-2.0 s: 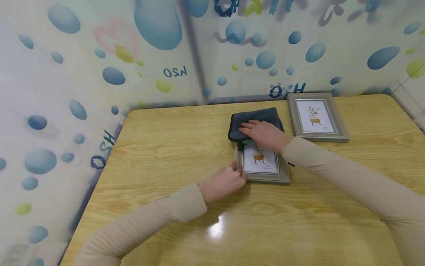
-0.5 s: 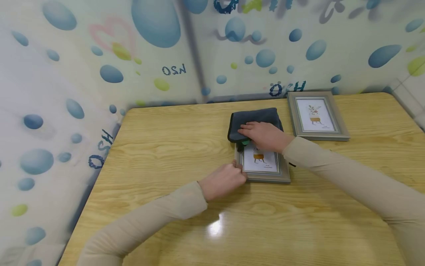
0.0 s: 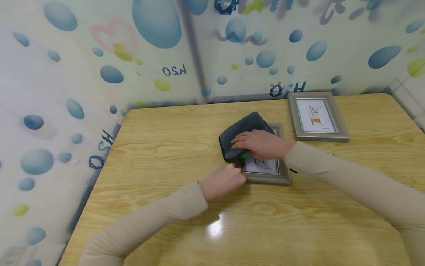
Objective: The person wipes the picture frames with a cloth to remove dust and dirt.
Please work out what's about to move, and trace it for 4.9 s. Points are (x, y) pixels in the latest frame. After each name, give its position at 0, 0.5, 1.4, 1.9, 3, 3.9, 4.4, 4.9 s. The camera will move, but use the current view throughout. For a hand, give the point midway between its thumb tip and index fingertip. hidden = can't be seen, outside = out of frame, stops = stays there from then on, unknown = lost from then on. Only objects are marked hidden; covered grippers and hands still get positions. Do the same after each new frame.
dark gray cleaning cloth: (244, 137) (247, 124) (246, 126) (245, 123) (244, 135) (247, 145) stops
left hand: (237, 178) (236, 177) (237, 177) (238, 179) (242, 177) (231, 133) (237, 125) (238, 126)
right hand: (237, 148) (233, 138) (233, 140) (233, 136) (233, 146) (237, 156) stops

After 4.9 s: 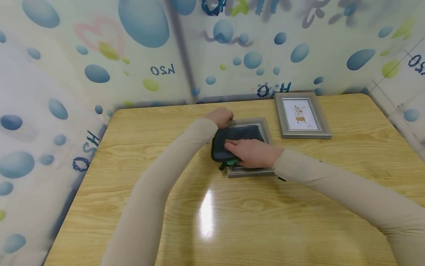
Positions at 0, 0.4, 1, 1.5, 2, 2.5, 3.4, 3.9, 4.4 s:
dark gray cleaning cloth: (236, 145) (238, 162) (237, 160) (236, 144) (236, 164) (232, 144) (230, 165) (243, 168) (283, 137)
left hand: (228, 125) (227, 126) (227, 125) (228, 126) (227, 125) (228, 122) (228, 125) (226, 124) (235, 168)
right hand: (227, 156) (229, 172) (230, 171) (230, 156) (231, 175) (220, 160) (226, 182) (249, 174) (288, 132)

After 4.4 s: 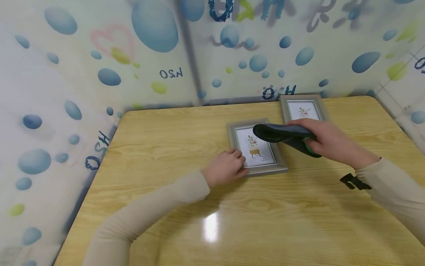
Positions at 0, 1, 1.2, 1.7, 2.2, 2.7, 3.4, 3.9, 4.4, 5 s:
dark gray cleaning cloth: (288, 137) (296, 132) (299, 132) (318, 123) (338, 112) (343, 113) (339, 115) (328, 117) (297, 114) (271, 117)
gray picture frame with plant print: (256, 147) (212, 134) (201, 131) (189, 130) stops
gray picture frame with plant print: (305, 116) (305, 116) (305, 116) (305, 116) (305, 116) (305, 116) (290, 128) (271, 138) (261, 143) (262, 144)
left hand: (241, 168) (194, 157) (183, 155) (172, 151) (231, 139) (288, 138) (272, 144) (253, 159) (247, 167) (243, 161)
right hand: (293, 133) (303, 128) (306, 127) (326, 117) (349, 106) (357, 105) (350, 106) (338, 109) (302, 108) (264, 122)

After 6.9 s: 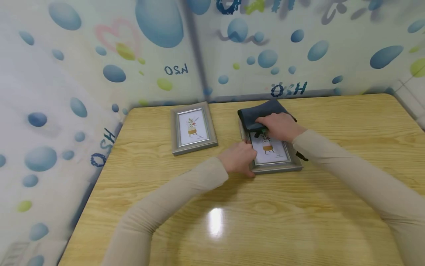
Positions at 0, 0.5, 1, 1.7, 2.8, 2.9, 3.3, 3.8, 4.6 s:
dark gray cleaning cloth: (266, 117) (270, 117) (256, 118) (275, 114) (264, 112) (271, 112) (260, 115) (249, 114) (277, 114)
left hand: (248, 169) (247, 170) (248, 170) (240, 174) stops
right hand: (257, 126) (259, 126) (248, 128) (267, 120) (257, 117) (262, 115) (249, 119) (242, 120) (274, 123)

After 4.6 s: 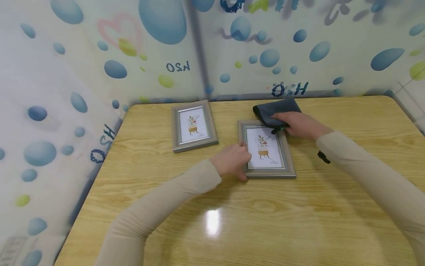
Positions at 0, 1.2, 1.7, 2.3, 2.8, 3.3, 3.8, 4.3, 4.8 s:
dark gray cleaning cloth: (278, 114) (277, 123) (286, 151) (278, 121) (282, 143) (281, 142) (277, 117) (285, 119) (291, 145)
right hand: (275, 122) (279, 133) (294, 161) (280, 132) (289, 154) (287, 152) (276, 126) (276, 119) (281, 142)

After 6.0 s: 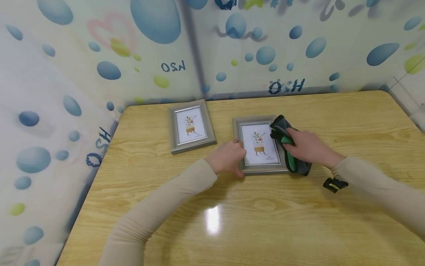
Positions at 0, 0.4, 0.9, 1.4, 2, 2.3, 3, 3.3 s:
dark gray cleaning cloth: (290, 144) (294, 155) (289, 139) (272, 118) (243, 120) (249, 121) (262, 121) (249, 125)
right hand: (282, 144) (283, 156) (279, 140) (263, 125) (234, 131) (243, 132) (252, 134) (243, 137)

